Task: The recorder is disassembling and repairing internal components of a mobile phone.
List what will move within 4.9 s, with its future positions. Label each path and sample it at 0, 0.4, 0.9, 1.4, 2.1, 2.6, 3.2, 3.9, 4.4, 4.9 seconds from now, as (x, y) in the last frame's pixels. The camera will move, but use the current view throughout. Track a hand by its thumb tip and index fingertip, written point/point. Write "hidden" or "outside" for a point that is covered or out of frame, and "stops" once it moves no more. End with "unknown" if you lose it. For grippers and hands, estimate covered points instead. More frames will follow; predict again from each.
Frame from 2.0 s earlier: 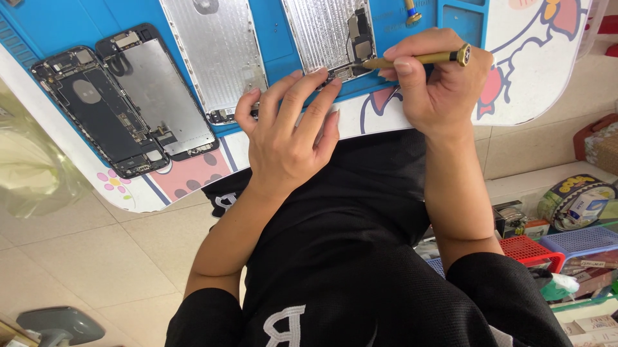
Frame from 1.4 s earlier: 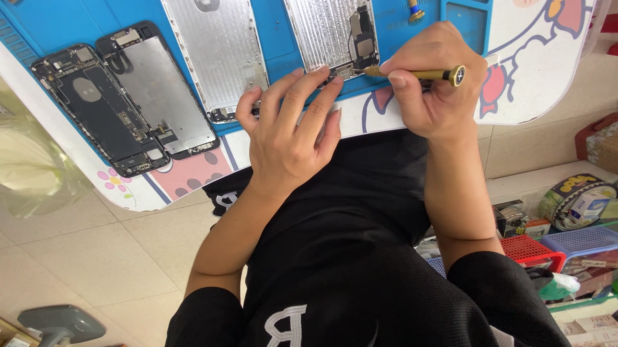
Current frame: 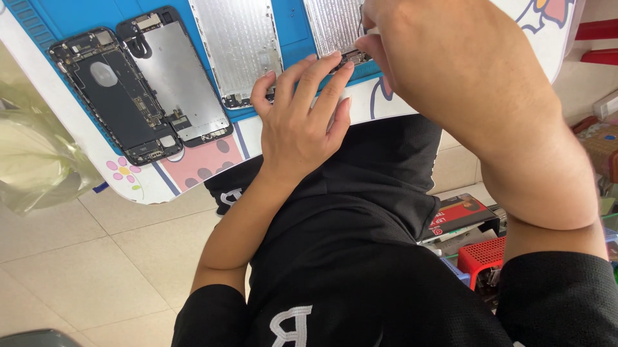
gold precision screwdriver: (372, 46) (374, 43) (378, 51) (436, 53) (416, 81) (420, 54) (415, 62) (422, 49) (427, 46) (428, 52)
left hand: (345, 98)/(345, 66) (345, 99)/(345, 67) (344, 99)/(347, 68) (348, 100)/(345, 72) (346, 106)/(339, 99) (306, 28)/(297, 20) outside (298, 23)/outside (323, 36)/outside (294, 14)/outside
right hand: (369, 46)/(388, 31) (376, 56)/(380, 32) (389, 70)/(370, 34) (406, 63)/(409, 21) (401, 94)/(393, 57) (405, 52)/(421, 44) (397, 64)/(415, 49) (447, 32)/(433, 37) (432, 44)/(410, 34) (427, 50)/(408, 37)

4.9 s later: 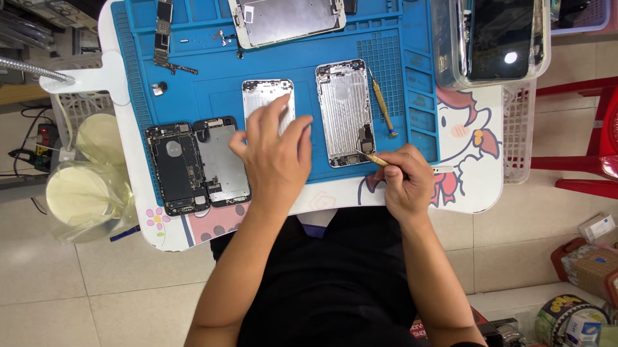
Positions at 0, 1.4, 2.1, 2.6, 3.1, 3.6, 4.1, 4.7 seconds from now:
gold precision screwdriver: (388, 166) (384, 162) (395, 155) (392, 153) (391, 152) (381, 154) (379, 156) (373, 167)
left hand: (309, 135)/(311, 123) (306, 112)/(300, 112) (328, 154)/(331, 142) (350, 199)/(355, 188) (349, 192)/(352, 183) (350, 192)/(352, 182) (350, 191)/(352, 182) (351, 197)/(355, 185)
right hand: (386, 165)/(377, 155) (382, 162)/(375, 152) (402, 158)/(394, 152) (376, 150)/(386, 141) (396, 152)/(391, 148) (381, 153)/(377, 150) (378, 154)/(375, 153) (357, 169)/(360, 158)

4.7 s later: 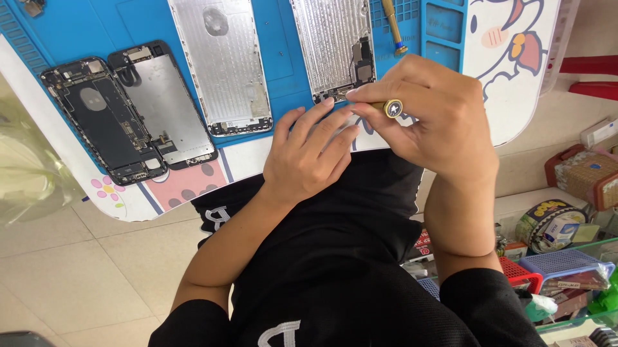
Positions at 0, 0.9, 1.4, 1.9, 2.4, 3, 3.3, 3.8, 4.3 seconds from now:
gold precision screwdriver: (380, 105) (340, 104) (349, 103) (350, 102) (350, 101) (349, 102) (350, 100) (361, 103) (411, 108)
left hand: (347, 144)/(352, 127) (344, 147)/(348, 131) (345, 148)/(348, 133) (345, 146)/(349, 132) (344, 146)/(348, 131) (345, 144)/(349, 131) (344, 141)/(348, 130) (345, 143)/(351, 129) (345, 144)/(345, 137)
right hand: (355, 109)/(358, 91) (346, 108)/(361, 99) (351, 109)/(352, 86) (349, 106)/(370, 106) (343, 108)/(353, 83) (335, 110)/(365, 95) (335, 108)/(366, 100) (367, 118)/(371, 102) (405, 106)/(406, 99)

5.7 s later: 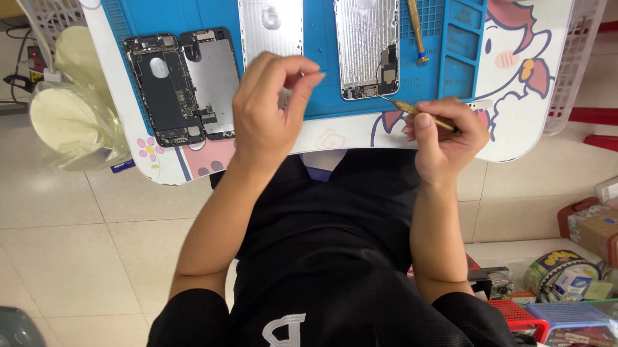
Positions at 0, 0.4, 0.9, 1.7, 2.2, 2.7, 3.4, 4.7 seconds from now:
gold precision screwdriver: (425, 116) (407, 123) (406, 123) (405, 121) (404, 121) (401, 121) (400, 121) (417, 112)
left hand: (321, 75)/(311, 70) (306, 26)/(300, 22) (306, 29)/(298, 28) (291, 13)/(290, 9) (317, 56)/(302, 19) (308, 49)/(299, 6) (318, 55)/(305, 22) (362, 92)/(355, 86)
right hand: (422, 110)/(424, 108) (401, 116)/(406, 113) (398, 117)/(403, 114) (400, 115)/(406, 112) (399, 116)/(405, 112) (397, 117)/(402, 113) (394, 117)/(399, 113) (416, 109)/(421, 106)

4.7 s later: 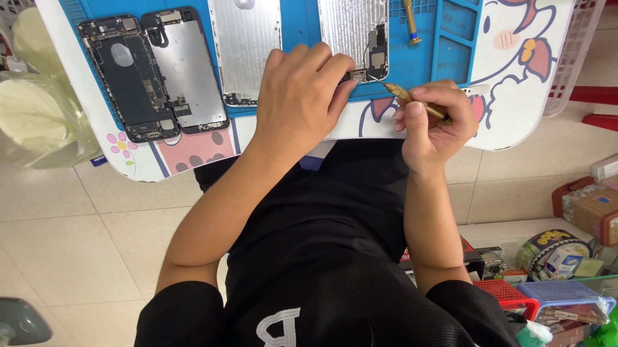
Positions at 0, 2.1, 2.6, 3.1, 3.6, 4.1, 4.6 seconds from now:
gold precision screwdriver: (415, 101) (412, 96) (411, 96) (412, 95) (416, 96) (420, 93) (407, 81)
right hand: (414, 99)/(419, 95) (418, 93)/(420, 90) (414, 93)/(416, 89) (416, 93)/(418, 89) (424, 93)/(422, 90) (420, 90)/(424, 87) (397, 83)/(399, 74)

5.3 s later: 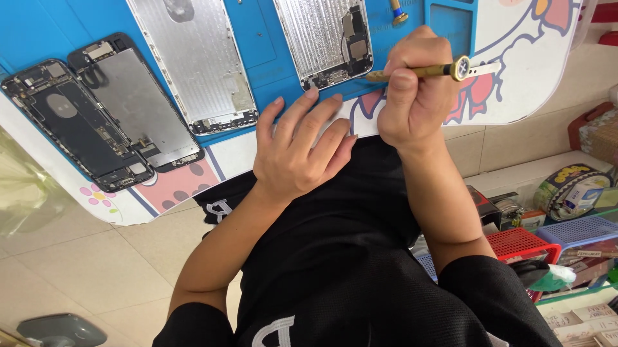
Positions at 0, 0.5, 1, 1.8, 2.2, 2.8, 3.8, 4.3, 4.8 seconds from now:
gold precision screwdriver: (417, 72) (404, 73) (394, 91) (349, 92) (375, 90) hidden (425, 95) (410, 109) (416, 100)
left hand: (349, 133)/(340, 123) (346, 131)/(341, 121) (348, 133)/(341, 121) (345, 139)/(339, 127) (349, 138)/(342, 126) (348, 138)/(338, 128) (347, 139)/(335, 138) (353, 150)/(339, 135) (340, 144)/(328, 146)
right hand: (399, 75)/(397, 64) (378, 70)/(382, 66) (353, 88)/(359, 83) (361, 91)/(390, 92) (369, 104)/(384, 82) (361, 100)/(387, 90) (413, 95)/(418, 81) (398, 111)/(400, 99) (406, 101)/(414, 90)

